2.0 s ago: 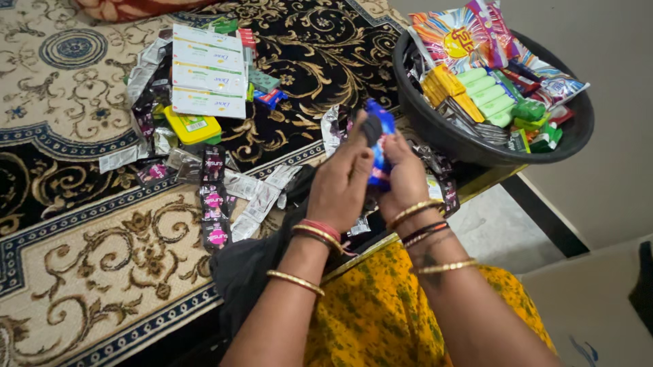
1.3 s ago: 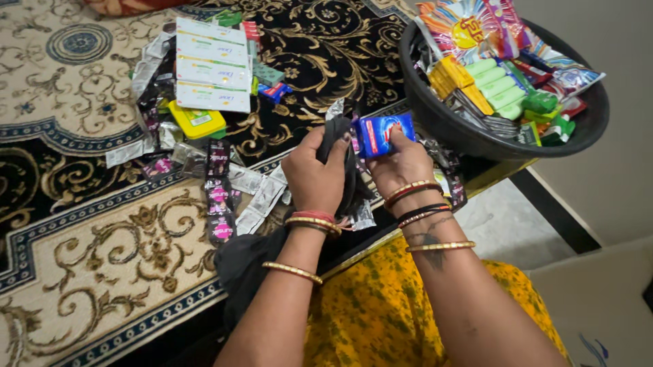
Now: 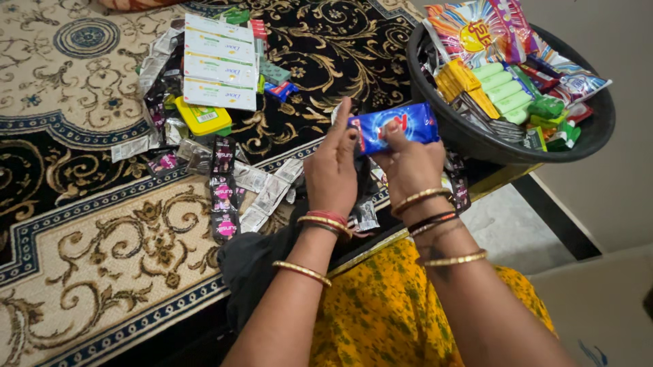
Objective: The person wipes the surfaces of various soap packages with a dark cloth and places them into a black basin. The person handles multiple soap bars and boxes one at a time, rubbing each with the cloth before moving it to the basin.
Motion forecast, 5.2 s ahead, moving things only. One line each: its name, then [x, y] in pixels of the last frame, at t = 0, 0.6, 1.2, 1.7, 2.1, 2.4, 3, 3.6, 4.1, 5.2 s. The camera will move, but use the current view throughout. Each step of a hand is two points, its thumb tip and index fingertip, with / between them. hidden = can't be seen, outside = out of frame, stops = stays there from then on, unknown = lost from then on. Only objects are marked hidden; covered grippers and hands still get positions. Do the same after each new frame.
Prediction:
blue Rin soap bar: [394, 128] [404, 145] [371, 161] [372, 141] [378, 150] [387, 149] [378, 152] [415, 138] [525, 141] [596, 123]
dark cloth: [291, 224] [290, 229] [289, 232] [341, 174] [288, 231] [286, 234] [278, 235] [334, 182] [270, 189] [270, 189]
left hand: [354, 130]/[347, 104] [371, 135]/[368, 120] [361, 133]/[355, 107] [330, 112]/[332, 111] [366, 141]/[368, 131] [378, 145]/[377, 134] [347, 125]/[344, 119] [343, 145]/[342, 126] [415, 134]/[424, 129] [529, 138]/[528, 129]
right hand: [391, 122]/[396, 122] [415, 127]/[405, 121] [371, 139]/[365, 137] [373, 161]/[380, 134] [370, 146]/[396, 102] [370, 145]/[398, 106] [367, 153]/[392, 131] [430, 136]/[439, 135] [544, 146]/[551, 142] [606, 124]/[612, 117]

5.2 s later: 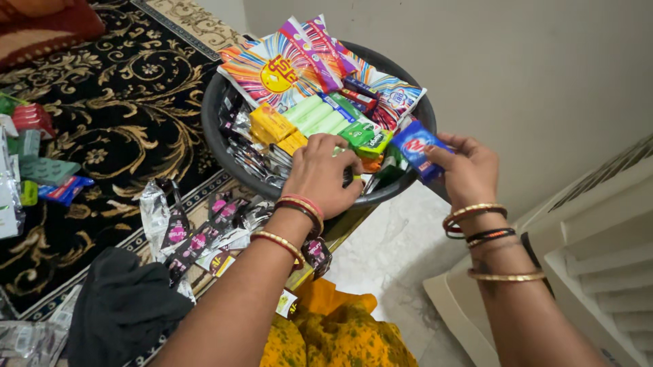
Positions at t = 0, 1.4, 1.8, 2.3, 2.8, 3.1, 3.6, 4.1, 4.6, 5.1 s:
blue Rin soap bar: [422, 150] [378, 80] [379, 79] [369, 82] [368, 81] [374, 85] [372, 83] [351, 96] [344, 100] [348, 109]
left hand: [358, 185]/[355, 174] [360, 121]/[346, 92] [359, 123]/[341, 88] [358, 121]/[344, 94] [336, 137]/[329, 117] [305, 157]/[303, 133] [334, 131]/[330, 100] [331, 121]/[314, 70] [332, 131]/[328, 93] [325, 128]/[317, 100]
right hand: [431, 149]/[437, 139] [400, 92]/[394, 72] [402, 93]/[395, 74] [389, 103]/[380, 78] [369, 134]/[378, 99] [369, 145]/[381, 115] [382, 110]/[396, 92] [381, 90]/[388, 75] [340, 129]/[353, 104] [341, 133]/[336, 119]

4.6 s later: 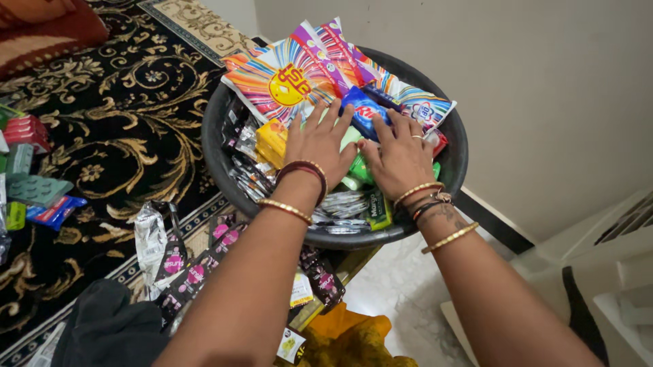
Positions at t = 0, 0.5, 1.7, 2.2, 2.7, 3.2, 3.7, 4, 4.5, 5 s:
blue Rin soap bar: [367, 113] [370, 128] stops
blue Rin soap bar: [56, 212] [56, 212] [62, 199] [113, 234] [113, 262] [186, 332] outside [61, 315] outside outside
dark cloth: [110, 326] [110, 326] [110, 326] [110, 326] [110, 326] [99, 358] outside outside outside outside
left hand: [353, 147]/[349, 105] [346, 145]/[337, 113] [105, 222]/[84, 194] [136, 242]/[72, 203] [104, 292]/[46, 241] outside outside/[26, 333] outside/[53, 353] outside outside
right hand: [362, 145]/[376, 117] [366, 155]/[361, 140] [144, 292]/[151, 245] [143, 298]/[150, 248] [175, 230]/[155, 253] [210, 283]/[170, 291] [113, 364]/outside [141, 276]/[66, 283] outside outside/[38, 317]

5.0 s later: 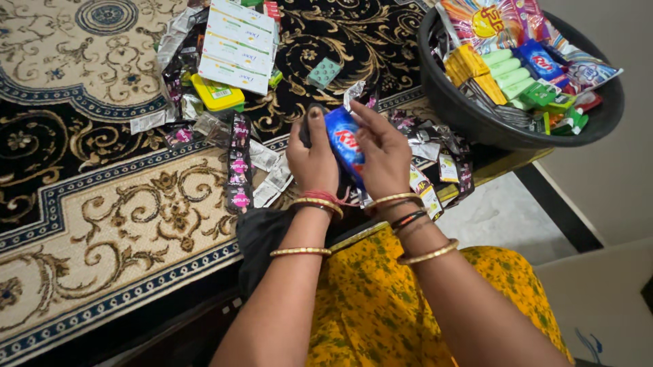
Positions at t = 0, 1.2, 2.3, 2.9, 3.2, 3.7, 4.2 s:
blue Rin soap bar: [348, 144] [353, 157] [346, 148] [346, 138] [354, 168] [364, 147] [346, 149]
left hand: [315, 112]/[318, 113] [338, 112]/[320, 89] [311, 106]/[319, 116] [325, 113]/[329, 121] [329, 112]/[324, 132] [351, 123]/[352, 111] [317, 109]/[319, 116]
right hand: [358, 132]/[354, 104] [379, 123]/[344, 122] [344, 143]/[342, 127] [352, 129]/[350, 119] [354, 150]/[350, 148] [366, 126]/[370, 129] [336, 172]/[351, 126]

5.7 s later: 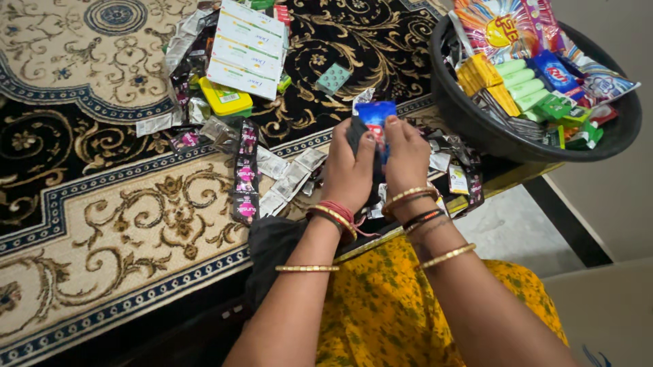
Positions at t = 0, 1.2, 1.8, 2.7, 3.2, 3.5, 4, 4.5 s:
blue Rin soap bar: [377, 131] [375, 143] [386, 121] [484, 141] [596, 131] [593, 97] [546, 54] [529, 76]
dark cloth: [283, 234] [333, 181] [354, 167] [256, 193] stops
left hand: [367, 136]/[352, 122] [334, 116]/[328, 124] [333, 117]/[337, 124] [388, 138]/[381, 119] [505, 105]/[505, 86] [513, 110]/[515, 79] [518, 114]/[509, 53] [509, 115]/[516, 59]
right hand: [392, 118]/[380, 133] [388, 116]/[378, 136] [376, 131]/[380, 124] [499, 123]/[495, 128] [577, 130]/[616, 124] [565, 119]/[630, 85] [537, 80]/[573, 47] [528, 93]/[561, 76]

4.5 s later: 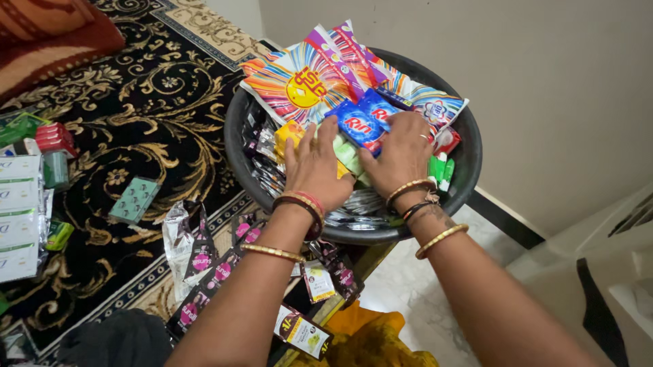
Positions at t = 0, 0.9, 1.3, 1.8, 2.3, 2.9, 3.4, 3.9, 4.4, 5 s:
dark cloth: [117, 342] [117, 342] [117, 342] [190, 316] outside [174, 364] [169, 364] [158, 355] [174, 347] [170, 365]
green blister pack: [135, 200] [135, 200] [144, 202] [210, 266] [184, 315] [207, 256] [183, 253] [176, 324] [187, 265] [181, 251]
left hand: [350, 179]/[330, 116] [162, 209]/[157, 186] [149, 223]/[140, 208] [124, 315]/[101, 308] outside outside/[153, 324] outside/[102, 322] [105, 323]/[112, 276] outside/[129, 287] outside/[108, 315]
right hand: [364, 146]/[389, 120] [214, 233]/[200, 213] [182, 284]/[177, 245] [223, 235]/[203, 232] [212, 299]/[166, 287] [248, 235]/[197, 230] [227, 222]/[172, 204] [174, 299]/[175, 270] [192, 261]/[202, 222] [200, 238]/[171, 231]

